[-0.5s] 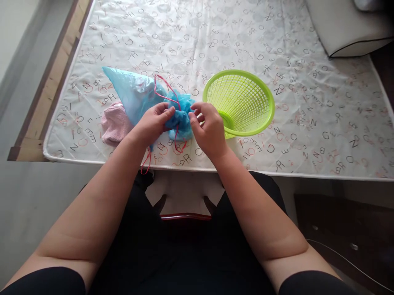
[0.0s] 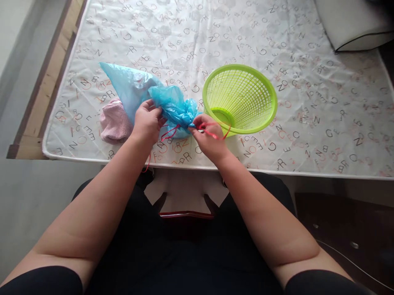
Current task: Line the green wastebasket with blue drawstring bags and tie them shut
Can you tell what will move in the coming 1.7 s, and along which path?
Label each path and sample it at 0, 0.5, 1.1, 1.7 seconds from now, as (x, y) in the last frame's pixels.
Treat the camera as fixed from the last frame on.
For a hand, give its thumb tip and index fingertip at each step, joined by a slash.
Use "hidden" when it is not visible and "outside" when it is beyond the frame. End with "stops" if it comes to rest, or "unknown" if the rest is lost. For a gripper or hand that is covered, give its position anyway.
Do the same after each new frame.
crumpled blue drawstring bag: (176, 110) (183, 115) (183, 121) (185, 120)
left hand: (165, 105)/(157, 99) (191, 128)/(188, 122) (182, 111)/(177, 113) (186, 114)/(179, 123)

